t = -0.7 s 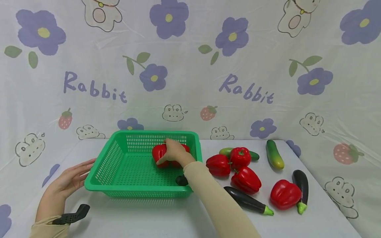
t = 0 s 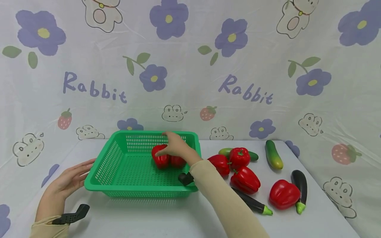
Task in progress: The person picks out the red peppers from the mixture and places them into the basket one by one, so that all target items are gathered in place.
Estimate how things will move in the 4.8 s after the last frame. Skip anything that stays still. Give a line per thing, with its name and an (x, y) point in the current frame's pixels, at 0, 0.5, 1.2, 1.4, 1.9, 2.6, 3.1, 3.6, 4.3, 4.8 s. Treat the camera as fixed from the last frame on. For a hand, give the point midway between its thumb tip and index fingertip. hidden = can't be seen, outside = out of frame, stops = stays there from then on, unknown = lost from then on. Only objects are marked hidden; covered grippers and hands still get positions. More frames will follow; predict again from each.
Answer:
right hand: (165, 141) (171, 136) (185, 132) (192, 132) (209, 137) (238, 145) (253, 152) (266, 162) (276, 173) (275, 178)

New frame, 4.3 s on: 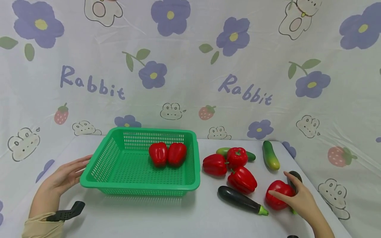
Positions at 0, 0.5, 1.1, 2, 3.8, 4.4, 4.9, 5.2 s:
red bell pepper: (280, 195) (281, 195) (280, 195) (277, 185) (230, 151) (210, 142) (196, 138) (190, 135)
right hand: (273, 174) (272, 179) (270, 181) (270, 175) (227, 145) (209, 138) (197, 134) (191, 131)

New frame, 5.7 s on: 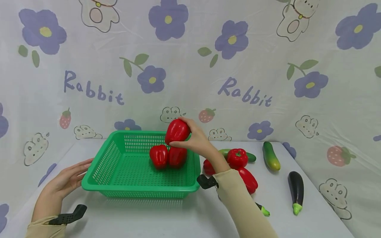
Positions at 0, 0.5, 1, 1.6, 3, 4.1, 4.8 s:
red bell pepper: (178, 132) (167, 128) (162, 135) (155, 140) (138, 149) (136, 156) (139, 157)
right hand: (180, 129) (170, 126) (166, 131) (158, 136) (144, 144) (141, 151) (145, 151)

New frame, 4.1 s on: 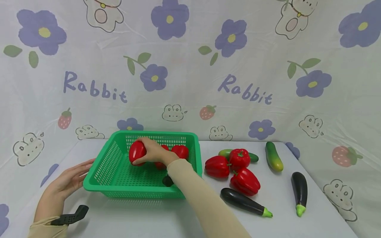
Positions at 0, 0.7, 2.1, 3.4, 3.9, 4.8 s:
right hand: (144, 149) (147, 149) (149, 153) (144, 147) (146, 144) (162, 138)

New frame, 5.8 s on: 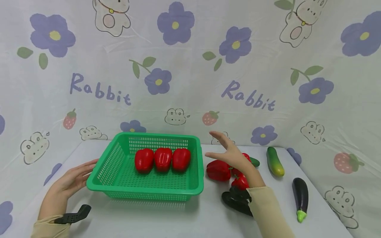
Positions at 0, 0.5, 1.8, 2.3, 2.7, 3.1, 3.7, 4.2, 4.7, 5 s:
red bell pepper: (242, 162) (242, 162) (241, 163) (243, 162) (242, 157) (239, 153) (225, 148) (212, 147) (204, 147) (198, 147)
right hand: (210, 140) (227, 143) (237, 153) (238, 152) (239, 147) (236, 144) (225, 139) (212, 137) (205, 137) (198, 138)

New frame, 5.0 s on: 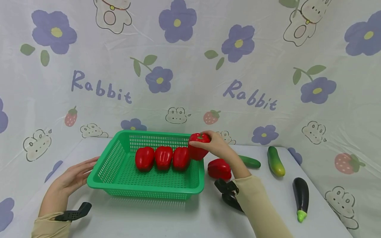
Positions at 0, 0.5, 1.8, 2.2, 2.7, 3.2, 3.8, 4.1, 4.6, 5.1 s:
red bell pepper: (199, 146) (186, 157) (180, 175) (180, 177) (180, 178) stops
right hand: (199, 137) (188, 147) (179, 162) (179, 164) (179, 167) (179, 168) (181, 167) (183, 167) (181, 160) (191, 156)

